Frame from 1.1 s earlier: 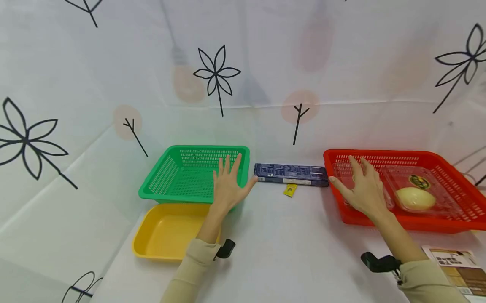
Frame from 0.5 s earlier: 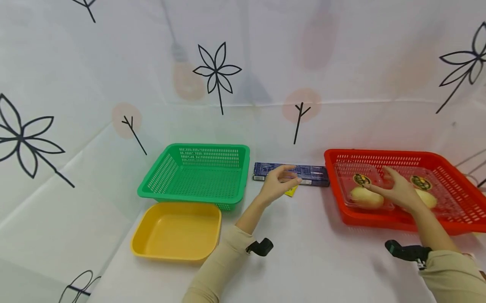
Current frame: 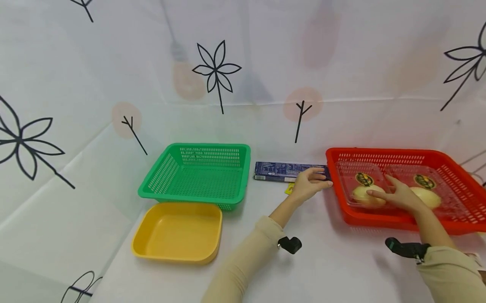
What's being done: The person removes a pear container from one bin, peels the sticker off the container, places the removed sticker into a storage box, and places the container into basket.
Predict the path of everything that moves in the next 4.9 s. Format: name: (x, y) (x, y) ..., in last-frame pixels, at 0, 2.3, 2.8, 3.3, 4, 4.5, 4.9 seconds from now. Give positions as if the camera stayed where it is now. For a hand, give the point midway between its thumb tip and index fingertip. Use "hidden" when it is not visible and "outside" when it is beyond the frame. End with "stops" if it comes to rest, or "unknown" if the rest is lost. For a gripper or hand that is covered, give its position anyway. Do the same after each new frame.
clear plastic pear container: (365, 186) (374, 175) (377, 170) (364, 176) (320, 196) (299, 207) (294, 213)
round black and yellow sticker: (364, 178) (378, 169) (383, 163) (367, 168) (320, 188) (299, 200) (293, 208)
left hand: (336, 177) (373, 174) (371, 179) (352, 187) (304, 207) (285, 220) (280, 227)
right hand: (387, 183) (399, 175) (408, 172) unknown

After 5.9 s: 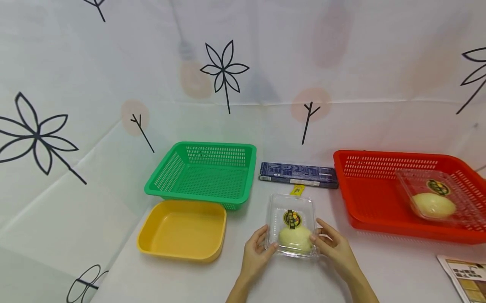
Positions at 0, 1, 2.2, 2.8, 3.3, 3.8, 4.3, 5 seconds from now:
left hand: (279, 235) (297, 213) (297, 216) (297, 213) (296, 214) (293, 215) stops

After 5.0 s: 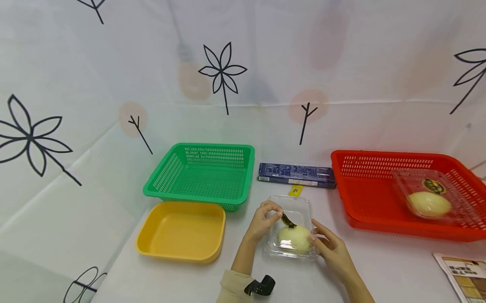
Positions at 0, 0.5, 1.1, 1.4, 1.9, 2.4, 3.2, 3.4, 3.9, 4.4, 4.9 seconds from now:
round black and yellow sticker: (288, 221) (287, 220) (285, 220) (283, 220) (278, 219) (237, 217) (182, 224) stops
left hand: (289, 215) (287, 215) (286, 214) (283, 214) (276, 215) (236, 213) (181, 222) (180, 220) (181, 224) (185, 229) (179, 216)

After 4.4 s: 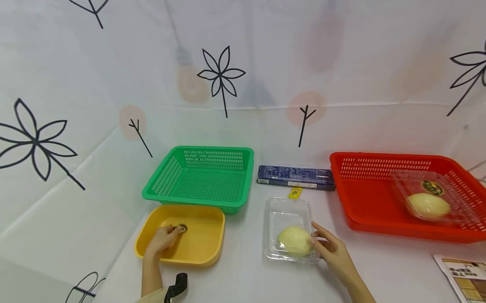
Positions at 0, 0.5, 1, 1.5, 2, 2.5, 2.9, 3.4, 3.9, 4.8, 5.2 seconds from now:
clear plastic pear container: (289, 230) (289, 230) (288, 230) (289, 230) (289, 230) (290, 230) (290, 230) (287, 219) (274, 198) (228, 178) (211, 175)
left hand: (184, 232) (178, 219) (192, 216) (236, 220) (270, 228) (280, 233) (279, 236) (276, 229) (259, 213) (214, 199) (197, 195)
right hand: (319, 233) (319, 233) (319, 234) (319, 234) (319, 234) (319, 234) (318, 235) (317, 228) (302, 212) (255, 194) (237, 189)

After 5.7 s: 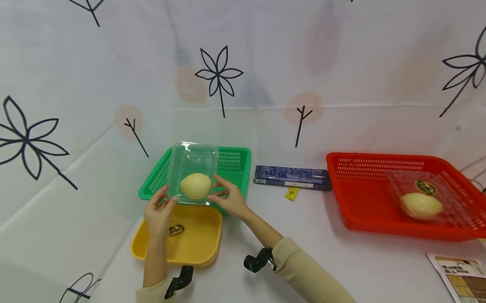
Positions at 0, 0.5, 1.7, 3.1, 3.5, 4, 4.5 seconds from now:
clear plastic pear container: (193, 173) (182, 174) (183, 179) (187, 180) stops
left hand: (178, 192) (167, 187) (167, 185) (172, 183) (191, 179) (234, 176) (271, 177)
right hand: (218, 187) (205, 183) (201, 184) (247, 184) (293, 190) (359, 190) (403, 186)

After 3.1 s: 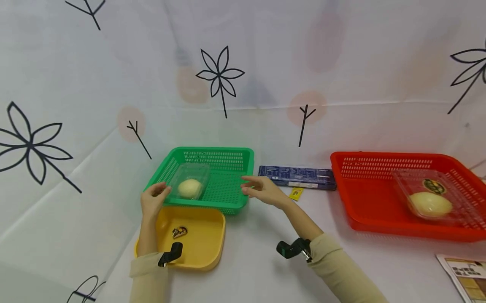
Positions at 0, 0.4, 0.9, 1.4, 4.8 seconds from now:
clear plastic pear container: (430, 195) (430, 195) (430, 195) (430, 195) (392, 177)
left hand: (174, 185) (194, 180) (237, 177) (274, 177) (392, 185)
right hand: (249, 185) (297, 191) (365, 190) (411, 185) (439, 186)

